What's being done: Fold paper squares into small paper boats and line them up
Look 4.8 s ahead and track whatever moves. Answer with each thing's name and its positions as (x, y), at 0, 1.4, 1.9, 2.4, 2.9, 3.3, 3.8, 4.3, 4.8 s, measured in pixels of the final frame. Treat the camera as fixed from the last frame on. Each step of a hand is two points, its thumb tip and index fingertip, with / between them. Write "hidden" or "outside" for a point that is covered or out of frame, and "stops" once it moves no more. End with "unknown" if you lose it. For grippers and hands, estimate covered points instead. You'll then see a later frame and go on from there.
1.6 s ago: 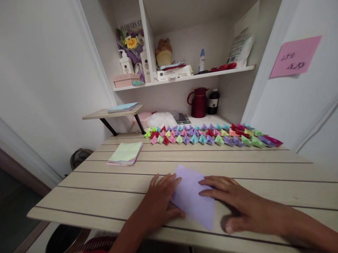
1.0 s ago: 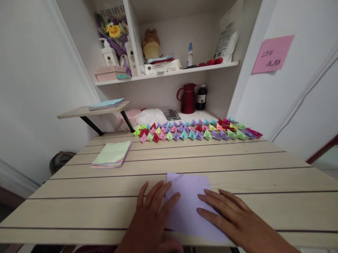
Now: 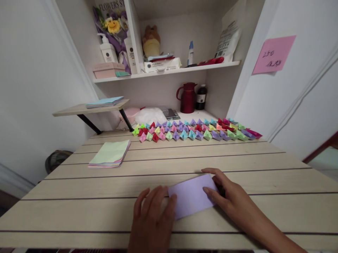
purple paper sheet: (192, 196) (194, 210) (188, 170) (190, 167) (186, 164) (188, 165) (185, 164) stops
left hand: (170, 212)/(176, 199) (189, 224)/(193, 209) (196, 206)/(192, 179) (188, 189)/(185, 170) (189, 189)/(186, 170) (190, 189)/(187, 171) (189, 190)/(188, 173) (188, 190)/(189, 171) (187, 187)/(189, 173)
right hand: (207, 187)/(203, 174) (214, 229)/(217, 230) (193, 166)/(194, 169) (207, 185)/(187, 162) (197, 163)/(191, 162) (197, 164)/(189, 160) (193, 161)/(193, 163) (192, 163)/(193, 161) (201, 149)/(198, 147)

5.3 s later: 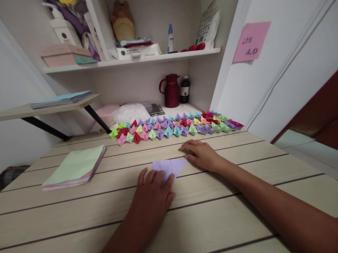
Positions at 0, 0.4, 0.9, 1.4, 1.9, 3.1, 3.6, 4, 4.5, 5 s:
purple paper sheet: (170, 167) (170, 168) (172, 168) (173, 171) (176, 166) (167, 158) (173, 160) (173, 159) (174, 162) (175, 154)
left hand: (173, 192)/(175, 178) (172, 192)/(176, 178) (173, 193)/(178, 181) (173, 194)/(179, 182) (169, 197)/(178, 180) (180, 170)/(184, 156) (168, 162)/(171, 159) (177, 169)/(171, 151) (162, 169)/(169, 146) (169, 158)/(172, 158)
right hand: (187, 156)/(180, 150) (178, 165)/(180, 159) (177, 168)/(175, 162) (180, 180)/(175, 169) (180, 158)/(175, 153) (175, 153)/(172, 150) (178, 151)/(175, 152) (176, 148)/(173, 149) (175, 151)/(173, 152) (188, 138)/(176, 141)

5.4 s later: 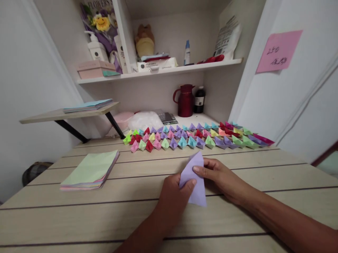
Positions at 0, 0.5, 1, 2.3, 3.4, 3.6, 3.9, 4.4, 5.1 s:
purple paper sheet: (194, 179) (199, 178) (199, 181) (193, 178) (183, 164) (181, 165) (181, 166) (190, 172) (192, 174)
left hand: (196, 180)/(195, 185) (195, 184)/(188, 162) (188, 183)/(191, 172) (192, 173)/(192, 170) (176, 162)/(179, 162) (177, 164)/(179, 162) (177, 164)/(180, 163) (182, 169)/(185, 169) (190, 173)/(194, 171)
right hand: (195, 171)/(189, 170) (197, 168)/(196, 172) (198, 173)/(197, 178) (197, 176)/(198, 180) (207, 155)/(204, 154) (204, 163)/(205, 138) (202, 174)/(194, 147) (207, 177)/(196, 180) (202, 173)/(200, 175)

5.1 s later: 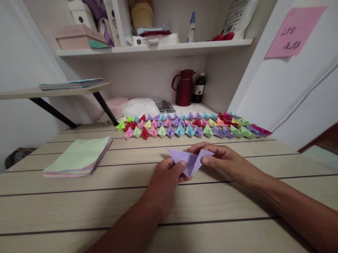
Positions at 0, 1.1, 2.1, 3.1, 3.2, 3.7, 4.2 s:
purple paper sheet: (190, 161) (186, 157) (189, 159) (189, 157) (192, 158) (203, 153) (195, 162)
left hand: (188, 160)/(192, 158) (182, 153)/(186, 151) (186, 154)/(190, 150) (199, 171)/(197, 166) (198, 172)/(197, 168) (199, 172)/(199, 177) (155, 149)/(159, 151)
right hand: (201, 160)/(198, 162) (203, 153)/(202, 157) (198, 162)/(199, 165) (197, 161)/(191, 142) (197, 166)/(190, 151) (204, 153)/(206, 158) (196, 164)/(198, 167)

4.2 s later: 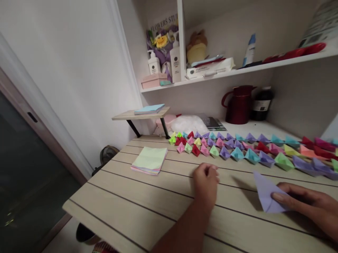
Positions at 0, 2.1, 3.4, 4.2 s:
purple paper sheet: (269, 194) (261, 200) (231, 174) (232, 173)
stack of paper squares with green top sheet: (150, 160) (133, 169) (135, 164) (135, 164)
left hand: (215, 167)/(219, 170) (150, 155)/(149, 153) (235, 188)/(231, 187) (234, 182)/(230, 181)
right hand: (272, 197)/(273, 201) (265, 201)/(267, 209) (235, 177)/(237, 181) (240, 177)/(240, 180)

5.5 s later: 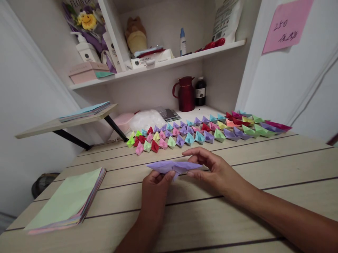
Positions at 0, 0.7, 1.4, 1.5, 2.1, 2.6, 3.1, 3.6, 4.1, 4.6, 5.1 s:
purple paper sheet: (174, 168) (185, 177) (190, 166) (190, 168) (189, 171) (189, 169) (186, 170) (181, 170) (183, 175) (186, 176) (182, 172)
left hand: (177, 173)/(173, 169) (191, 187)/(192, 181) (185, 178)/(184, 175) (186, 180)/(187, 183) (179, 174)/(180, 182) (172, 170)/(177, 173) (177, 174)/(177, 176) (171, 171)/(173, 180) (172, 172)/(175, 181) (175, 173)/(177, 182) (172, 172)/(176, 177)
right hand: (187, 173)/(184, 158) (189, 180)/(192, 183) (191, 166)/(195, 167) (190, 167)/(193, 169) (189, 170)/(193, 172) (189, 168)/(192, 168) (186, 170)/(189, 171) (197, 148)/(187, 155) (197, 153)/(185, 147) (191, 166)/(186, 161) (193, 163)/(185, 153)

